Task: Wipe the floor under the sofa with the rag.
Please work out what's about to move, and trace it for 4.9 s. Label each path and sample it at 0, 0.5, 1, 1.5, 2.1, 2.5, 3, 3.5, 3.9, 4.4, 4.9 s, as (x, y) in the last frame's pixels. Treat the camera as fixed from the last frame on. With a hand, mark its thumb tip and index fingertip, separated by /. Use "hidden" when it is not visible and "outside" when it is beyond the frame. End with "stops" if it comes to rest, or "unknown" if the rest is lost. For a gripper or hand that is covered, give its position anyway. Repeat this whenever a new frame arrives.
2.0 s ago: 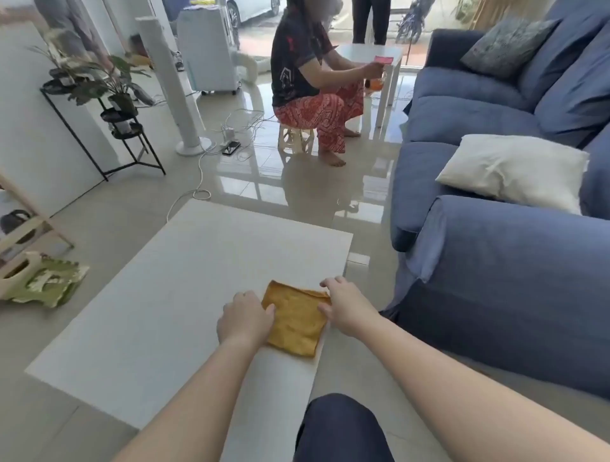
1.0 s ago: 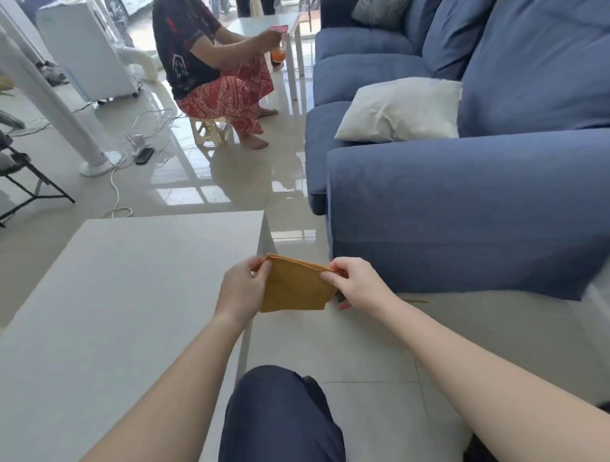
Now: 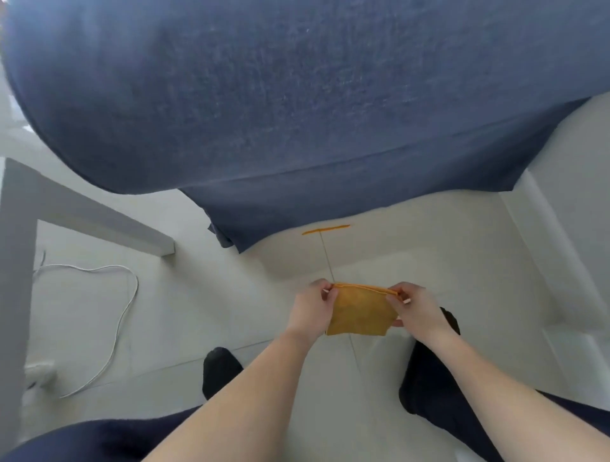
folded yellow rag: (362, 310) (363, 283) (367, 282) (379, 236) (375, 232) (375, 234) (374, 235) (370, 236) (366, 242) (359, 244) (352, 243)
left hand: (334, 288)/(336, 293) (340, 267)/(334, 263) (306, 308)/(269, 268) (307, 309)/(270, 269) (308, 305)/(265, 265) stops
right hand: (389, 295)/(385, 297) (389, 271)/(390, 259) (338, 284)/(345, 259) (356, 237)/(360, 218) (349, 236)/(353, 216) (350, 240)/(355, 220) (349, 240)/(354, 219) (346, 243)/(349, 222) (345, 252)/(344, 229) (340, 254)/(338, 231) (334, 255)/(331, 232)

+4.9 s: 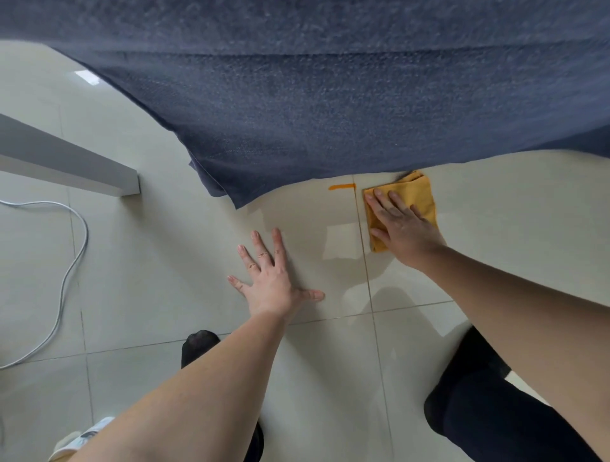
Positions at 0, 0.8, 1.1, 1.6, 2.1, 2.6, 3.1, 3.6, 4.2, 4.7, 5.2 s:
folded yellow rag: (400, 211) (389, 202) (397, 205) (392, 205) (385, 206) (388, 219) (355, 233) (330, 202) (383, 218) (435, 198) (325, 220)
left hand: (327, 292)/(270, 230) (328, 294)/(270, 231) (327, 293)/(270, 230) (327, 293)/(270, 229) (327, 293)/(270, 230) (320, 296)/(262, 234) stops
right hand: (373, 227)/(373, 191) (356, 209)/(355, 177) (374, 213)/(368, 184) (371, 211)/(363, 179) (359, 216)/(358, 181) (362, 234)/(361, 197) (331, 255)/(324, 220) (300, 210)/(298, 179) (354, 231)/(352, 195) (402, 201)/(413, 172) (299, 240)/(293, 204)

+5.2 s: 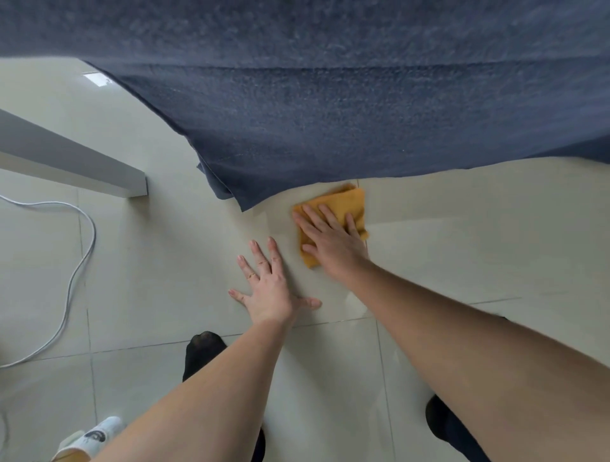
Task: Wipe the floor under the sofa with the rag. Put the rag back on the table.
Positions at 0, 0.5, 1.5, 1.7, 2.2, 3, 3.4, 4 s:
folded yellow rag: (331, 224) (397, 247) (395, 282) (359, 269) (358, 270) (362, 265) (381, 294) hidden
left hand: (324, 303)/(267, 239) (324, 302)/(266, 239) (307, 315)/(251, 252) (307, 315)/(251, 252) (324, 254)/(313, 245) (331, 261)/(343, 256) (322, 276)/(338, 281) unknown
right hand: (304, 243)/(299, 208) (367, 261)/(369, 226) (361, 296)/(363, 261) (327, 286)/(327, 251) (388, 249)/(387, 234) (398, 255)/(382, 252) (402, 331)/(404, 291) unknown

